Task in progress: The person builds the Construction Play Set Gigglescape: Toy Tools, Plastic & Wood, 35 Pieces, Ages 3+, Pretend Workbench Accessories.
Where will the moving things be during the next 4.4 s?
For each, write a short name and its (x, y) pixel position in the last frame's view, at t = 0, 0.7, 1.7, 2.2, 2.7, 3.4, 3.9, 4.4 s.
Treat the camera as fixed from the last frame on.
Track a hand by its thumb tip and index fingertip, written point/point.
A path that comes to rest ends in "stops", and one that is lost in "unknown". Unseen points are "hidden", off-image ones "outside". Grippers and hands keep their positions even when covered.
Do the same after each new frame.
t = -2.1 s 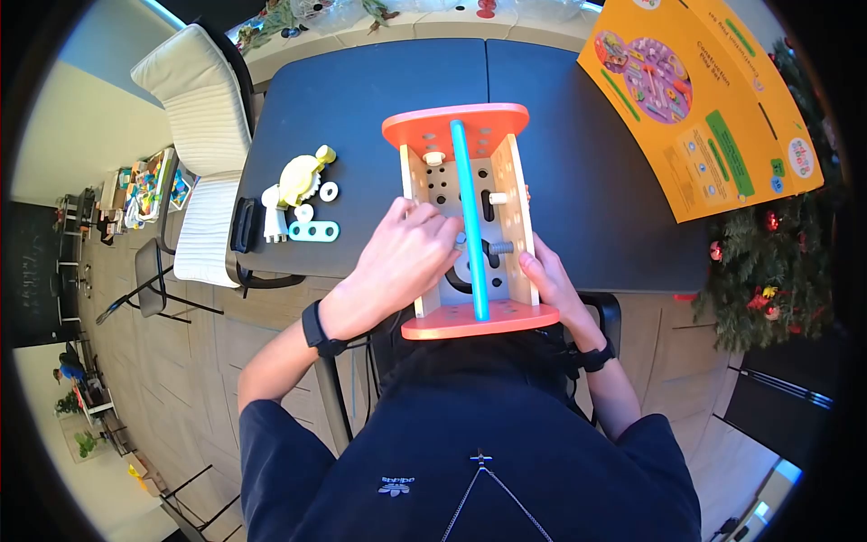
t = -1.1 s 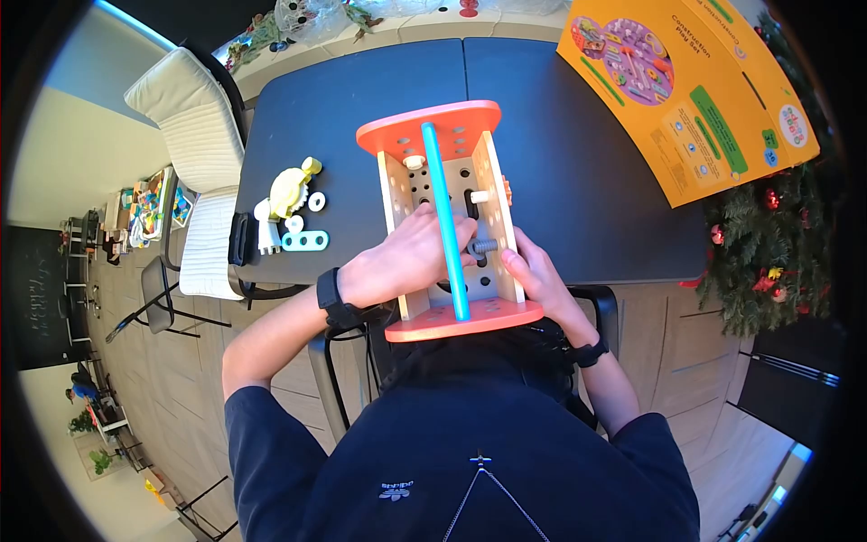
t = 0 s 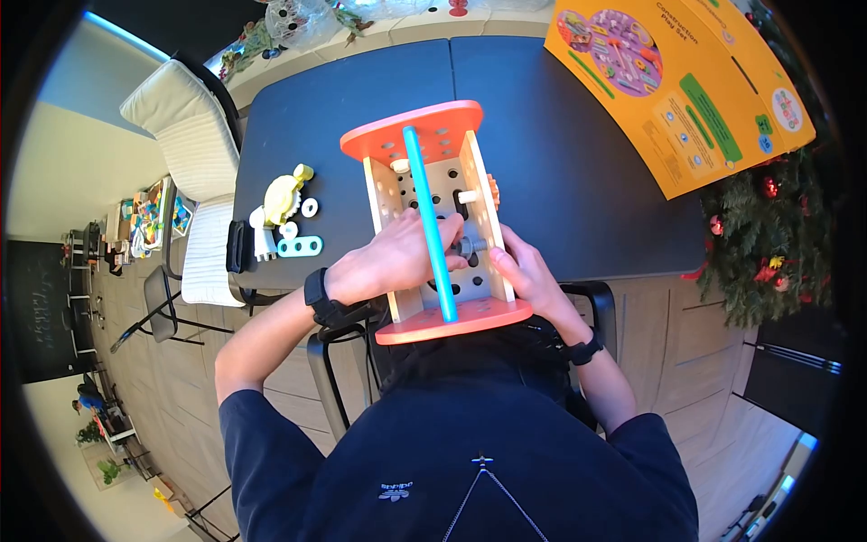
left hand: (465, 259)/(450, 242) (462, 254)/(444, 251) (462, 257)/(445, 255) (464, 261)/(438, 254) (467, 256)/(442, 248) (462, 261)/(444, 250) (461, 257)/(448, 247) (464, 247)/(452, 241)

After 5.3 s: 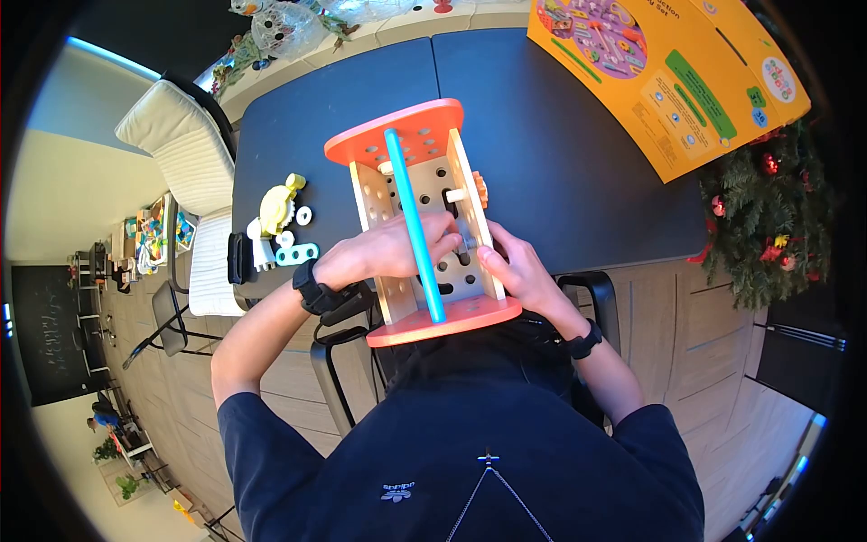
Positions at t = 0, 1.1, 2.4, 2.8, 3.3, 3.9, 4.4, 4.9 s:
wooden toy toolbox with orange ends and blue handle: (420, 222) (420, 222) (419, 222) (422, 223) (429, 213) (386, 167) (384, 174) (378, 179)
left hand: (459, 249)/(446, 238) (469, 247)/(454, 241) (474, 254)/(453, 242) (449, 256)/(447, 231) (439, 245)/(440, 237) (406, 258)/(403, 215) (336, 270)/(335, 264) (281, 237)/(269, 239)
right hand: (478, 251)/(476, 213) (478, 251)/(476, 213) (480, 250)/(477, 213) (481, 247)/(479, 216) (492, 243)/(480, 240) (465, 228)/(465, 145) (454, 217)/(409, 209) (442, 240)/(411, 212)

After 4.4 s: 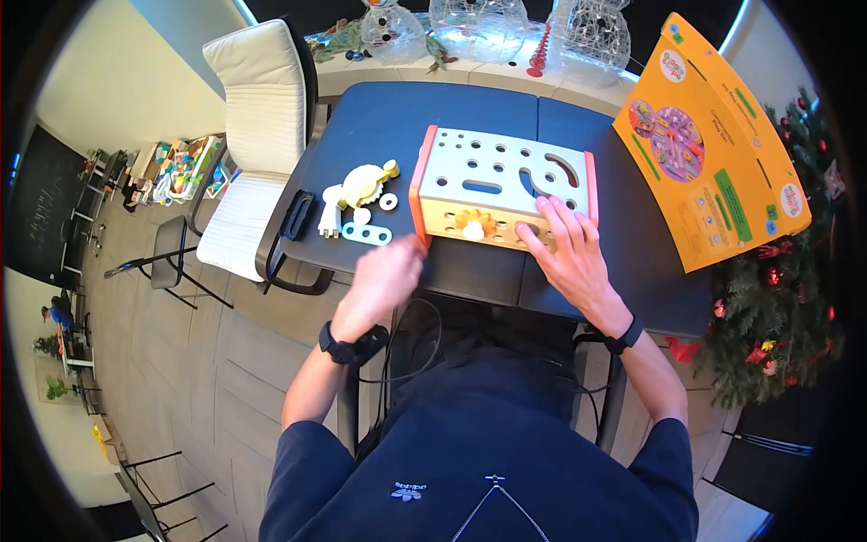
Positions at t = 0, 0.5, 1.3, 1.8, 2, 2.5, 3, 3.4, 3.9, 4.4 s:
white toy bolt: (362, 215) (364, 215) (575, 207) (575, 202) (574, 205) (571, 199) (569, 201) stops
left hand: (418, 257)/(416, 252) (363, 211)/(350, 207) (557, 208)/(553, 202) (556, 202)/(555, 193) (554, 204)/(554, 195) (566, 215)/(555, 191) (567, 218)/(555, 189) (566, 220)/(565, 168) (566, 221)/(571, 156) (556, 212)/(573, 153)
right hand: (544, 244)/(520, 224) (531, 259)/(526, 225) (586, 222)/(587, 197) (596, 208)/(581, 191) (596, 208)/(574, 195) (573, 203)/(579, 188) (566, 204)/(575, 193) stops

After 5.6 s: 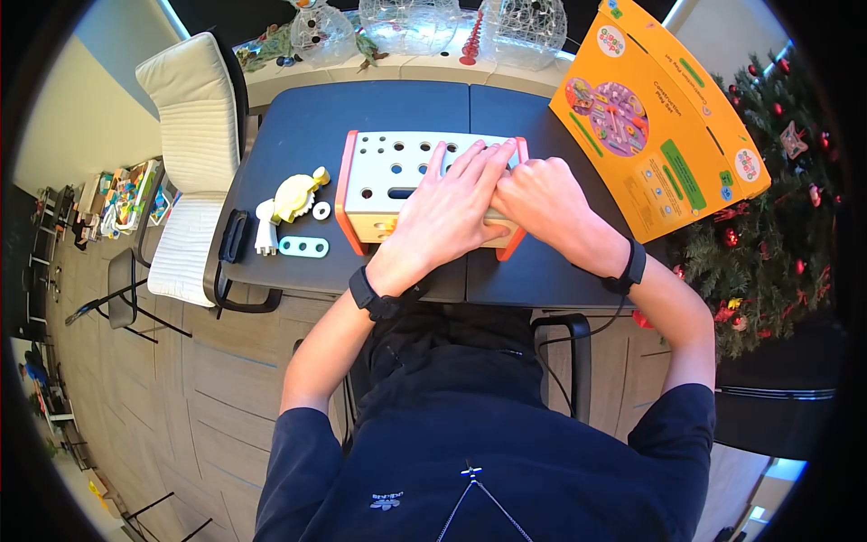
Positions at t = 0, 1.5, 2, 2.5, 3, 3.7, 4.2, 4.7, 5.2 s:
wooden toy toolbox with orange ends and blue handle: (431, 188) (421, 253) (438, 246) stops
white toy nut: (320, 210) (320, 210) (320, 210) (345, 209) (397, 237) (490, 286) stops
left hand: (503, 228)/(511, 144) (391, 283)/(379, 241) (336, 234)/(327, 218) (338, 218)/(332, 212) (437, 294)/(443, 283) (481, 305)/(484, 277) (478, 304)/(467, 285) (479, 304)/(476, 282) (477, 301)/(474, 281)
right hand: (511, 197)/(520, 196) (480, 301)/(486, 269) (498, 288)/(492, 274) stops

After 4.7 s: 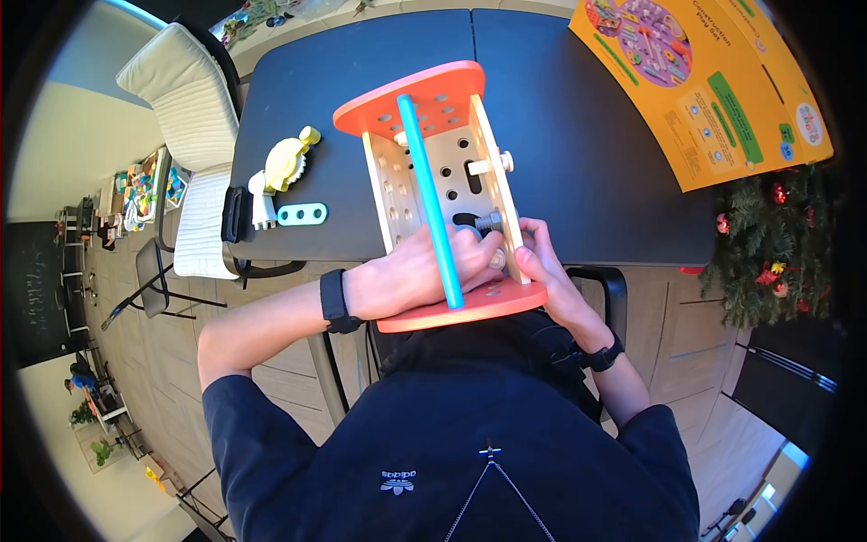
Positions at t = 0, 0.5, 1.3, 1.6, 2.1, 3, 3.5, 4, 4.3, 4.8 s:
left hand: (493, 269)/(488, 243) (490, 267)/(486, 242) (498, 267)/(495, 237) (491, 265)/(481, 249) (488, 267)/(479, 253) (484, 265)/(469, 255) (480, 262)/(472, 250) (484, 263)/(473, 256) (474, 258)/(470, 250) (484, 261)/(477, 252)

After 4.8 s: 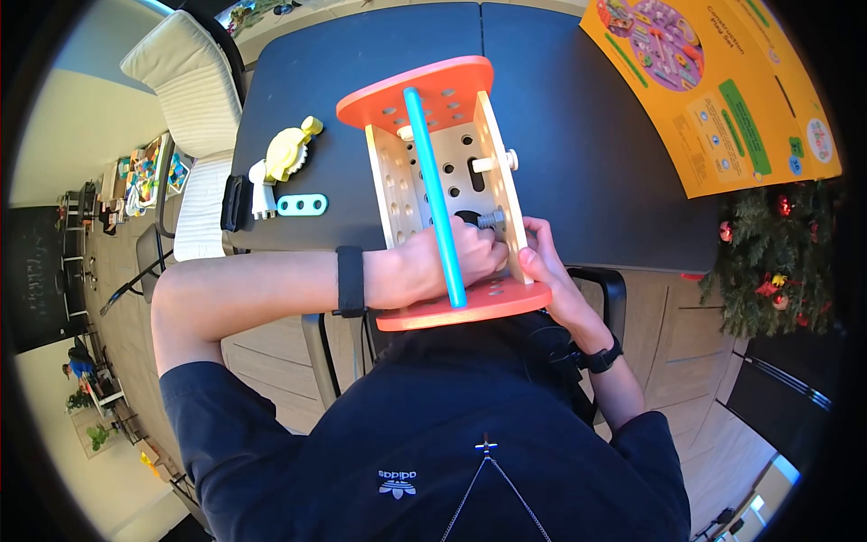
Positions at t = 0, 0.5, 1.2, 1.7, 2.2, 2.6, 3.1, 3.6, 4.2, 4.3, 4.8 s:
wooden toy toolbox with orange ends and blue handle: (444, 195) (444, 195) (444, 195) (444, 195) (443, 193) (466, 139) (455, 132) (445, 131) (428, 130) stops
white toy bolt: hidden hidden hidden hidden (506, 254) (526, 204) (554, 127) (537, 144) stops
white toy nut: hidden hidden hidden hidden (506, 255) (556, 186) hidden hidden hidden hidden hidden
teal three-hole plate: (302, 205) (302, 205) (302, 205) (302, 205) (302, 205) (302, 205) (306, 206) (297, 173) (362, 145) stops
left hand: (484, 259)/(476, 249) (482, 259)/(471, 251) (479, 258)/(472, 249) (478, 260)/(476, 249) (461, 269)/(464, 252) (379, 237)/(383, 222) (297, 221)/(301, 198) (288, 191)/(285, 163) (290, 158)/(286, 106) (276, 171)/(262, 122) (280, 157)/(267, 139)
right hand: (517, 249)/(512, 225) (517, 249)/(513, 226) (517, 250)/(512, 225) (518, 249)/(512, 225) (528, 239)/(533, 214) (552, 202)/(586, 150) (532, 207)/(524, 192) (517, 208)/(502, 185) (398, 177)/(393, 135) (399, 176)/(394, 135) (396, 177)/(396, 125)

